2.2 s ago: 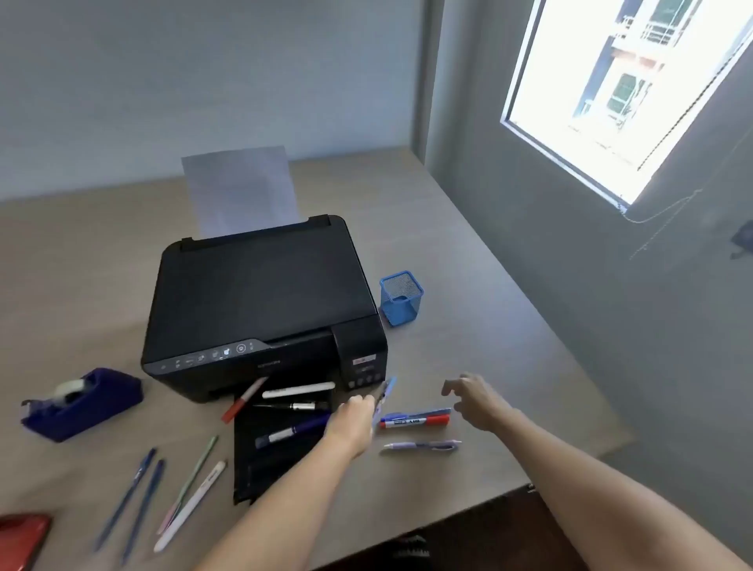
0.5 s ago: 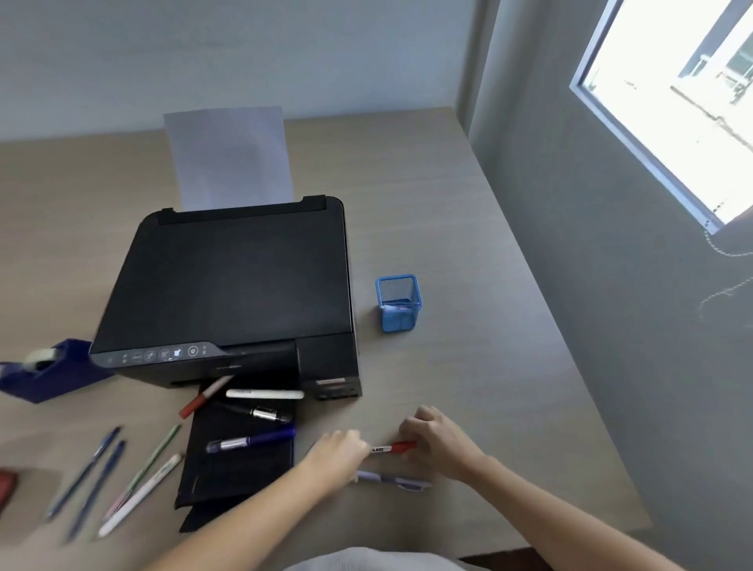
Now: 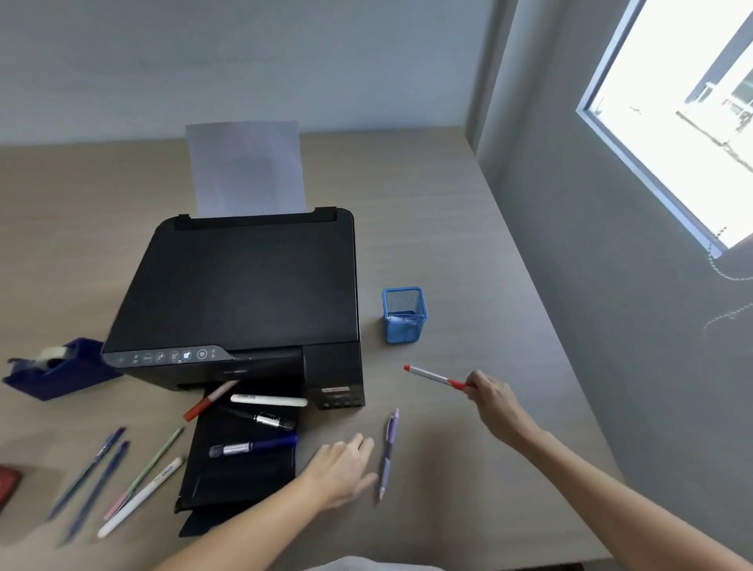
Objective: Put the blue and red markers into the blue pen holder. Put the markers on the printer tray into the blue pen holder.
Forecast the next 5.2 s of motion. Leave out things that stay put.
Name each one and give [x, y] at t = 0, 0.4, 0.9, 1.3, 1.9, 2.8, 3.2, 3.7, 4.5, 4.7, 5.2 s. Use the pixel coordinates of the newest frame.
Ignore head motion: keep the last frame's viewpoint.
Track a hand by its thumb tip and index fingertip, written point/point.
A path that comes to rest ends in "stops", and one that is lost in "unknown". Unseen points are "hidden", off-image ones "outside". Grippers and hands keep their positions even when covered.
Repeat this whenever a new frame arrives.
white marker with red cap: [435, 378] [443, 312] [419, 307] [414, 312] [414, 312] [414, 312] [414, 312] [414, 312] hidden hidden hidden
lavender pen: [387, 454] [405, 402] [395, 359] [385, 314] hidden hidden hidden hidden hidden hidden hidden
orange-red and blue marker pair: [238, 430] [238, 430] [238, 430] [238, 430] [227, 390] [251, 425] [264, 424] [245, 337] [394, 299] stops
white highlighter and black marker pair: [267, 409] [267, 409] [267, 409] [267, 409] [253, 406] [261, 403] [265, 403] [396, 354] [415, 296] [412, 299] [407, 304]
left hand: [374, 472]/[362, 449] [371, 436]/[378, 419] [391, 316]/[387, 304] [345, 306]/[353, 288] [201, 411]/[215, 391] [226, 472]/[211, 448] [231, 470]/[215, 455] [212, 369]/[186, 381] [389, 295]/[382, 286] [389, 299]/[385, 286] [318, 249]/[315, 249]
right hand: [468, 386]/[472, 395] [475, 328]/[475, 338] [426, 303]/[434, 308] [429, 303]/[422, 299] [293, 415]/[278, 398] [269, 424]/[291, 407] [284, 429]/[293, 422] [424, 377]/[435, 396] [430, 294]/[437, 297] [424, 289]/[432, 295] [369, 250]/[371, 257]

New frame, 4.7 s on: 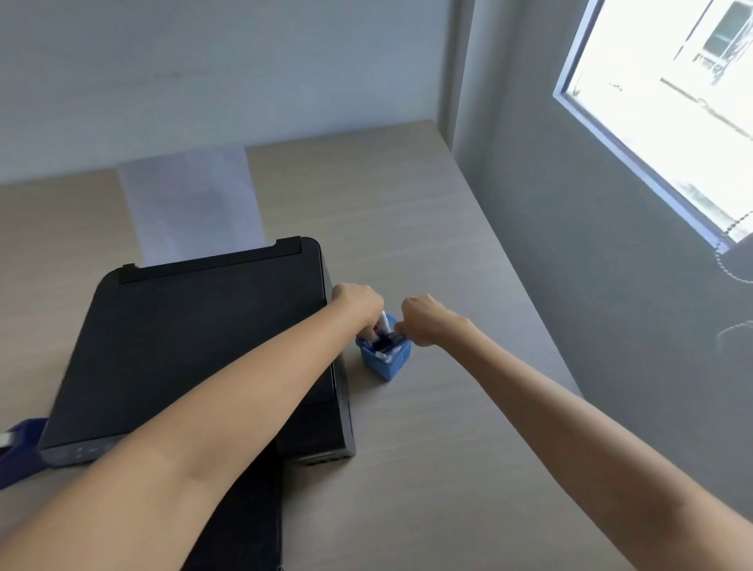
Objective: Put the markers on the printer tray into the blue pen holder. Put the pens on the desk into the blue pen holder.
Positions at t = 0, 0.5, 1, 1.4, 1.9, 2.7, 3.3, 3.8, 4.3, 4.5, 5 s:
orange-red and blue marker pair: [376, 334] [367, 347] hidden hidden hidden hidden hidden hidden hidden hidden hidden
white highlighter and black marker pair: [392, 337] [384, 352] hidden hidden hidden hidden hidden hidden hidden hidden hidden
pair of blue ballpoint pens: outside outside outside [68, 564] [77, 557] [66, 414] [372, 334] [386, 330] hidden hidden hidden
green pen and white highlighter pair: outside outside outside outside [122, 567] [234, 370] [416, 329] [400, 330] hidden hidden hidden
blue mesh pen holder: [386, 353] [386, 353] [386, 353] [386, 353] [386, 353] [386, 353] [386, 353] [386, 353] [387, 338] [385, 317] [380, 306]
left hand: [367, 337]/[362, 321] [267, 312]/[266, 309] outside outside outside [10, 455]/[43, 417] [362, 336]/[363, 337] [380, 309]/[381, 301] [360, 289]/[380, 315] [353, 277]/[378, 294] [347, 268]/[363, 285]
right hand: [404, 323]/[415, 326] [333, 296]/[338, 301] [49, 541]/[48, 546] outside [111, 557]/[110, 548] [186, 399]/[194, 398] [408, 336]/[412, 350] [401, 329]/[400, 320] [408, 334]/[399, 343] [412, 314]/[400, 321] [413, 296]/[410, 310]

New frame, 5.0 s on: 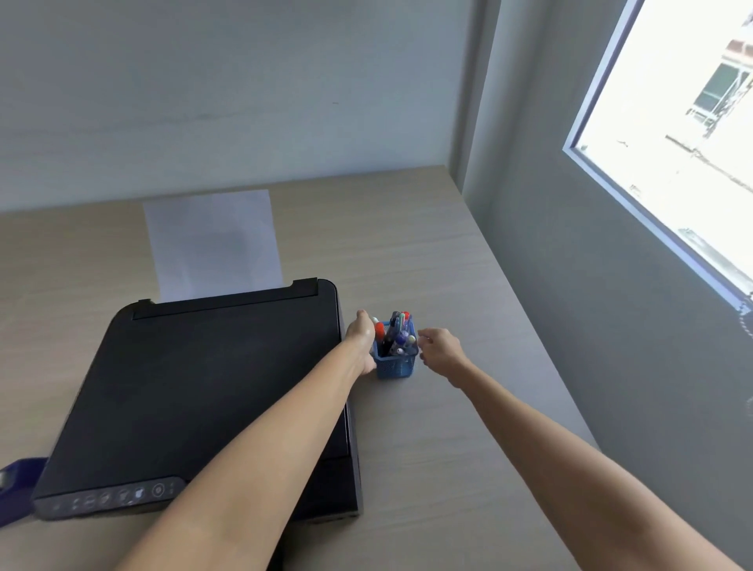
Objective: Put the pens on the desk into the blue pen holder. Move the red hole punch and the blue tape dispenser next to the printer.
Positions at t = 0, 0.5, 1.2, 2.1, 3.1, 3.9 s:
red hole punch: outside outside outside outside [420, 430] [414, 425]
blue tape dispenser: [19, 490] [19, 490] [19, 490] outside [485, 327] [452, 365]
left hand: [362, 313]/[377, 329] [249, 286]/[281, 297] outside outside [437, 459]/[426, 424] [423, 443]/[411, 404]
right hand: [428, 343]/[424, 357] [326, 297]/[319, 290] outside outside [495, 344]/[521, 340] [449, 382]/[472, 377]

